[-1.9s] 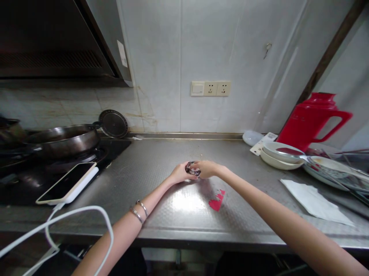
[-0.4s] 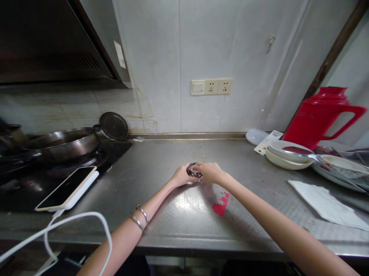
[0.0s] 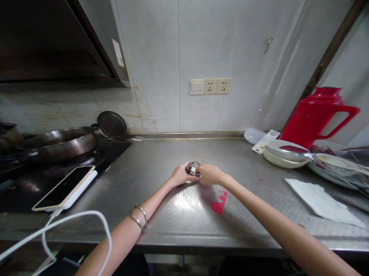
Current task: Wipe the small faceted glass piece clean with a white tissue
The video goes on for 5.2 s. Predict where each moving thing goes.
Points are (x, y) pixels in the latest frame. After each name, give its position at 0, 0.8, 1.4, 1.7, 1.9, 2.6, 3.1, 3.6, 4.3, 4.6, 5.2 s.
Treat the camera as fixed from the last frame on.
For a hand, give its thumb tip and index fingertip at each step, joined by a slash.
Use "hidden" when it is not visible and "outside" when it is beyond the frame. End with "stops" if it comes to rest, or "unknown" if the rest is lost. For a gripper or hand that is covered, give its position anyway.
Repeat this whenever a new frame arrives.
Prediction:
left hand: (198, 180)/(194, 169) (195, 177)/(196, 158) (196, 174)/(194, 154) (202, 178)/(194, 155) (190, 161)/(190, 155) (188, 156)/(193, 160) (188, 159)/(194, 161) (191, 150)/(197, 161) (188, 155)/(194, 158) (187, 155)/(195, 154) (190, 154)/(195, 157)
right hand: (200, 178)/(198, 177) (203, 179)/(200, 174) (208, 177)/(196, 170) (204, 175)/(197, 172) (206, 172)/(197, 170) (203, 174)/(196, 172) (193, 177)/(189, 173) (201, 171)/(197, 170) (191, 177)/(192, 177) (196, 176)/(195, 177) (199, 174)/(198, 177)

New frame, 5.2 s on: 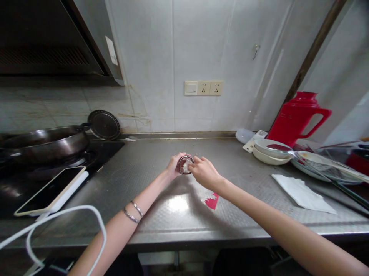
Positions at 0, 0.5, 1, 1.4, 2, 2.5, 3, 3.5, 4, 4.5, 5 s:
left hand: (185, 153)/(190, 156) (186, 154)/(190, 154) (185, 152)/(193, 160) (187, 154)/(192, 158) (183, 154)/(192, 154) (186, 154)/(190, 159) (183, 153)/(189, 158) (181, 150)/(190, 159) (184, 154)/(188, 155) (179, 149)/(188, 157) (182, 151)/(188, 154)
right hand: (194, 172)/(192, 175) (194, 178)/(185, 172) (198, 171)/(196, 173) (200, 170)/(194, 170) (192, 172)/(190, 173) (196, 172)/(193, 172) (186, 174)/(184, 174) (192, 173)/(193, 176) (187, 173)/(186, 175) (189, 171)/(189, 174) (189, 170)/(188, 172)

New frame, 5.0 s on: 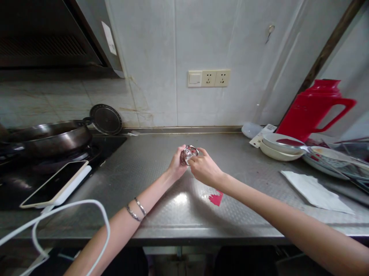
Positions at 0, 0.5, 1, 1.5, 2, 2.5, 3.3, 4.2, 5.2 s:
right hand: (193, 166)/(192, 167) (195, 165)/(194, 167) (199, 169)/(195, 171) (196, 170)/(195, 172) (202, 169)/(197, 171) (195, 168)/(190, 168) (191, 172)/(188, 170) (196, 172)/(191, 169) (202, 170)/(193, 169)

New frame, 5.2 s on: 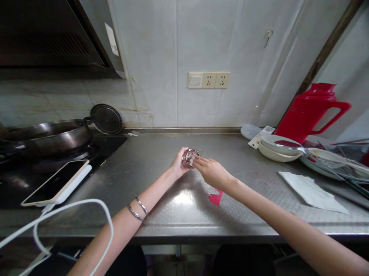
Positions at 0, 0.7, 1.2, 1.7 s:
right hand: (202, 170)/(193, 169) (199, 166)/(195, 167) (195, 169)/(191, 170) (191, 153)/(190, 152)

